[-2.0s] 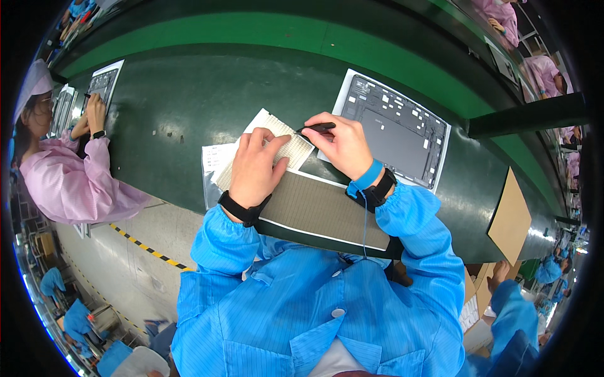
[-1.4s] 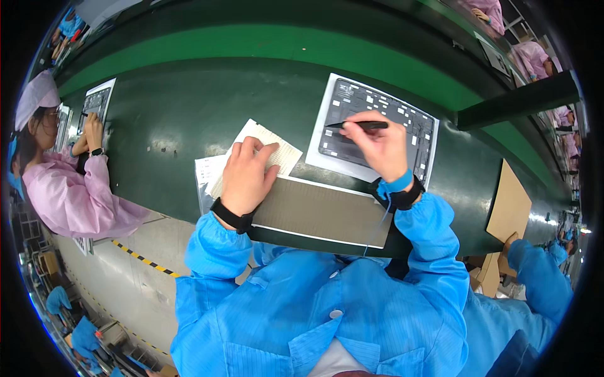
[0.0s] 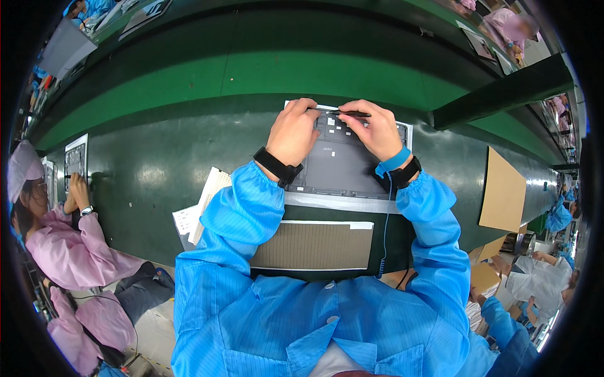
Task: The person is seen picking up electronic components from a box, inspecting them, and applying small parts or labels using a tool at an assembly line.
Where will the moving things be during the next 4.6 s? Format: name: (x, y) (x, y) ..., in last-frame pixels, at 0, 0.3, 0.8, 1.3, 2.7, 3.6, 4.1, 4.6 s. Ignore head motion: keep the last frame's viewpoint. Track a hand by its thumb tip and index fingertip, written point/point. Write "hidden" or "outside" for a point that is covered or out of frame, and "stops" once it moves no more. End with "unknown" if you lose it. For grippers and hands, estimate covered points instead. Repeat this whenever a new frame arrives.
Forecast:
black tweezers: (347, 113) (346, 113) (346, 114) (346, 112) (352, 111) (343, 108) (435, 156) (413, 169)
left hand: (315, 132)/(318, 114) (315, 131)/(318, 114) (315, 131)/(319, 115) (315, 131)/(319, 114) (316, 131)/(319, 114) (313, 133)/(318, 115) (307, 121)/(308, 106) (283, 139)/(275, 142)
right hand: (345, 117)/(345, 109) (344, 118)/(345, 109) (344, 118)/(345, 109) (343, 117)/(344, 108) (345, 114)/(346, 107) (335, 113)/(338, 107) (430, 160)/(422, 158) (405, 172)/(404, 171)

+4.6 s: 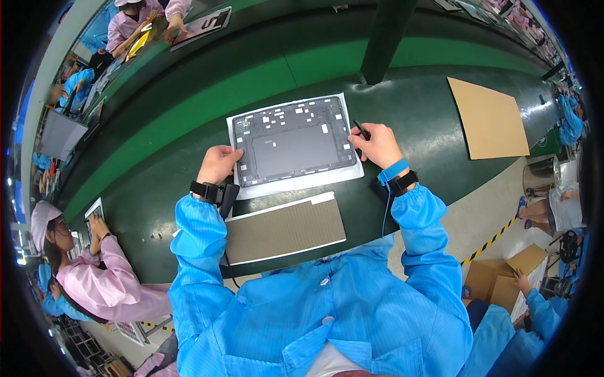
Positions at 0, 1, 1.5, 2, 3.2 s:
black tweezers: (362, 131) (374, 127) (375, 123) (373, 124) (552, 263)
dark tablet housing on white liner: (293, 141) (239, 67) (221, 78) stops
brown adhesive strip sheet with white border: (283, 229) (283, 229) (286, 223) (296, 186) (295, 198)
left hand: (239, 152)/(237, 156) (213, 100)/(216, 98) (305, 251)/(306, 226) (309, 171)/(314, 163) (273, 245)/(264, 244)
right hand: (353, 137)/(355, 137) (360, 128)/(361, 132) (362, 126)/(361, 128) (377, 104)/(362, 117) unknown

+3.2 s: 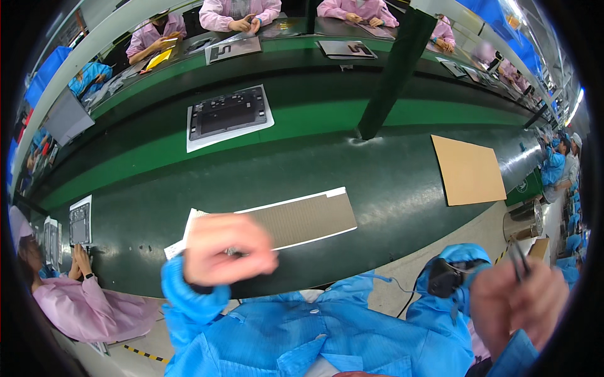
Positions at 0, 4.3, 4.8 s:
left hand: (273, 258)/(265, 256) (271, 188)/(274, 186) (273, 189)/(276, 186)

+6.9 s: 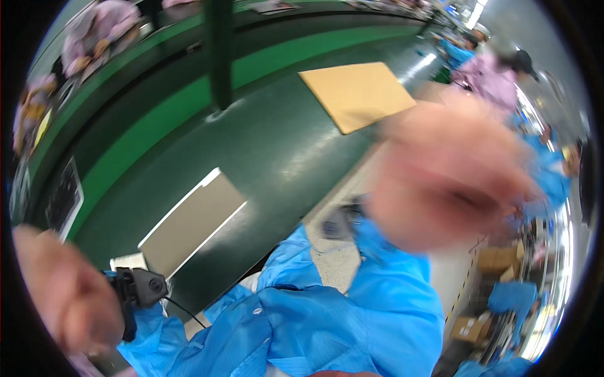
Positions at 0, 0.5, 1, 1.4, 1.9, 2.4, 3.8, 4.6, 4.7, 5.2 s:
black tweezers: (213, 184) (195, 190) (185, 204) (187, 201) (196, 179) (224, 157) stops
right hand: (453, 175)/(411, 170) (184, 180)/(188, 195) (193, 199)/(192, 196) (196, 189)/(194, 189) (202, 168)/(199, 172) (230, 141)/(224, 150) (225, 150)/(224, 149) stops

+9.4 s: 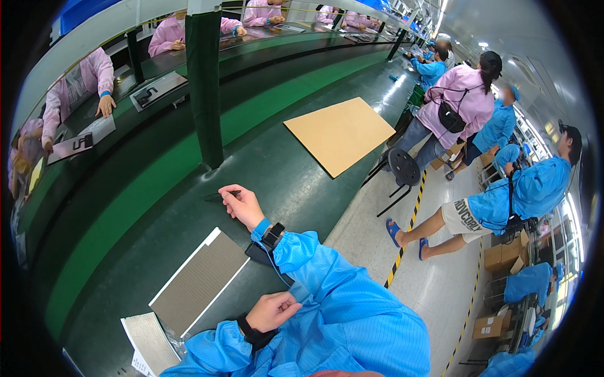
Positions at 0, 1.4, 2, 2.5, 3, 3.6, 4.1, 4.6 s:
black tweezers: (222, 194) (234, 193) (239, 197) (283, 207) (317, 230) (308, 228) (301, 227) (297, 226)
right hand: (224, 192)/(220, 192) (231, 182)/(231, 190) (239, 183)/(234, 185) (271, 207)/(269, 212) (309, 226)/(312, 226) (295, 225)/(298, 221) stops

